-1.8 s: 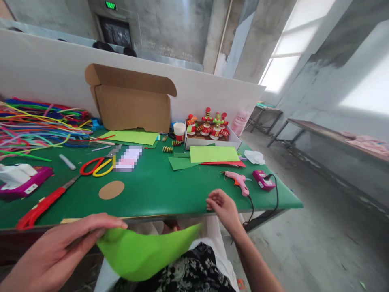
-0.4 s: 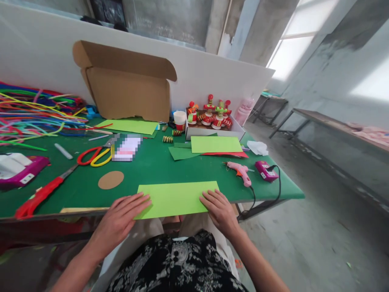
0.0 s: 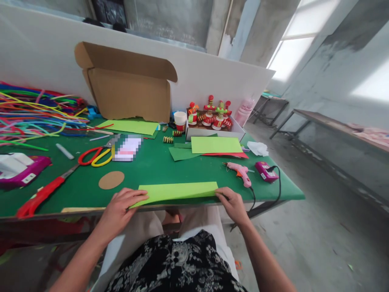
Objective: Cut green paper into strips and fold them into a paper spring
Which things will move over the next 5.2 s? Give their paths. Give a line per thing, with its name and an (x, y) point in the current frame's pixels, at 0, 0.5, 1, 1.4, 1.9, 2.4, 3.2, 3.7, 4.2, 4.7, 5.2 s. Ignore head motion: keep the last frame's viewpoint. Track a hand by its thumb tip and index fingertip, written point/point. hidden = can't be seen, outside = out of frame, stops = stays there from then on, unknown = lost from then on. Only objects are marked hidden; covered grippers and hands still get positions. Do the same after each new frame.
light green paper sheet: (177, 193) (179, 191) (178, 191) (179, 190) (178, 191) (178, 190) (178, 189) (178, 189) (178, 189) (177, 190) (180, 186)
left hand: (138, 202)/(149, 197) (142, 201)/(146, 199) (142, 191)/(140, 196) (140, 190)/(140, 196) (139, 190)/(139, 196) (140, 188)/(138, 196) (141, 185)/(137, 194) (142, 184)/(137, 192) (142, 184)/(137, 192) (141, 185)/(138, 186) (136, 185)/(158, 183)
right hand: (216, 193)/(212, 195) (218, 190)/(215, 195) (214, 188)/(217, 194) (215, 184)/(219, 192) (215, 185)/(216, 189) (215, 184)/(214, 188) (215, 185)/(214, 188) (215, 185)/(214, 188) (215, 185)/(215, 188) (215, 186)/(215, 185) (225, 189)/(218, 179)

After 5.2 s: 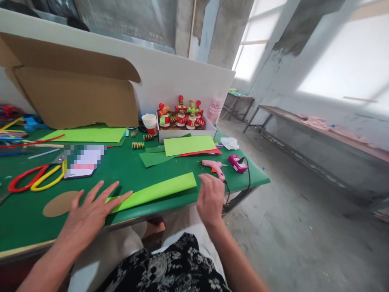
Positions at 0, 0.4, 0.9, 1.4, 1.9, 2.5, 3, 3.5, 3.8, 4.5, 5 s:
light green paper sheet: (155, 191) (155, 192) (149, 195) (151, 197) (151, 197) (157, 193) (151, 195) (154, 194) (152, 195) (148, 198) (153, 196)
left hand: (98, 202)/(129, 194) (101, 202)/(129, 192) (150, 224)/(149, 196) (154, 227)/(151, 196) (128, 224)/(125, 197) (165, 216)/(155, 190) (112, 219)/(104, 198) (124, 224)/(121, 197) (119, 228)/(119, 198) (121, 226)/(118, 199) (169, 192)/(165, 174)
right hand: (198, 187)/(191, 178) (127, 237)/(132, 203) (138, 230)/(136, 203) (162, 221)/(163, 194) (176, 214)/(176, 191) (178, 209)/(174, 194) (178, 209)/(174, 193) (171, 200)/(173, 183) (97, 202)/(105, 182) (165, 185)/(170, 169) (177, 184)/(181, 167)

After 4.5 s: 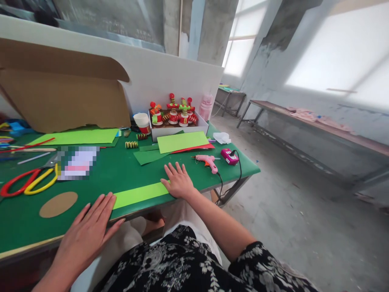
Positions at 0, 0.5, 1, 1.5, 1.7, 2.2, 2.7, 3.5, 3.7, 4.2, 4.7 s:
light green paper sheet: (145, 193) (150, 191) (151, 189) (151, 189) (148, 190) (156, 189) (146, 191) (149, 189) (149, 190) (150, 189) (147, 191)
left hand: (120, 220)/(115, 195) (164, 186)/(160, 170) (169, 180)/(164, 166) (117, 190)/(116, 177) (111, 191)/(112, 178) (109, 194)/(110, 180) (108, 192)/(108, 180) (148, 203)/(146, 182) (156, 212)/(148, 188) (118, 226)/(114, 201) (145, 197)/(142, 179)
right hand: (161, 181)/(165, 165) (173, 179)/(176, 163) (174, 176)/(176, 163) (174, 176)/(176, 163) (173, 175)/(177, 161) (118, 190)/(124, 172) (166, 177)/(169, 163) (152, 195)/(152, 178) (150, 205)/(151, 186) (181, 196)/(178, 182) (154, 199)/(149, 183)

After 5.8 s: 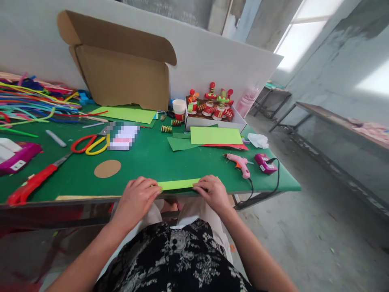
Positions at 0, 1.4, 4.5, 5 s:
left hand: (159, 190)/(162, 192) (152, 183)/(146, 193) unknown
right hand: (193, 186)/(191, 187) (211, 175)/(213, 182) (218, 180)/(211, 175) (217, 179)/(208, 176)

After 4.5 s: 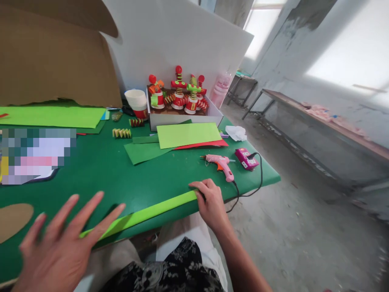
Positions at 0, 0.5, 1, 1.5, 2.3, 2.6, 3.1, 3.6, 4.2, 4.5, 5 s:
light green paper sheet: (149, 212) (151, 209) (150, 210) (148, 210) (143, 214) (143, 217) (145, 211) (139, 215) (140, 213) (140, 213) (147, 209)
right hand: (199, 191)/(189, 186) (197, 189)/(186, 188) (178, 219)/(160, 203) (155, 239)/(146, 215) (155, 239)/(148, 214) (180, 220)/(175, 198) (151, 250)/(148, 211) (139, 253)/(134, 218) (141, 242)/(135, 216) (141, 240)/(134, 217) (149, 234)/(137, 215)

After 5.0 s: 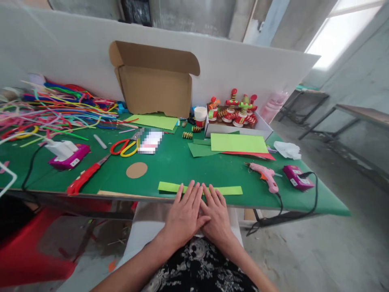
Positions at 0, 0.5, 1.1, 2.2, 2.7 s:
light green paper sheet: (200, 189) (198, 190) (195, 190) (206, 222) (212, 236)
left hand: (209, 216)/(203, 188) (182, 213)/(174, 186) (159, 189)/(160, 181) (198, 208)/(192, 208) (173, 209)/(180, 199)
right hand: (197, 208)/(192, 191) (195, 207)/(192, 190) (194, 206)/(193, 188) (201, 204)/(192, 218) (199, 218)/(189, 231)

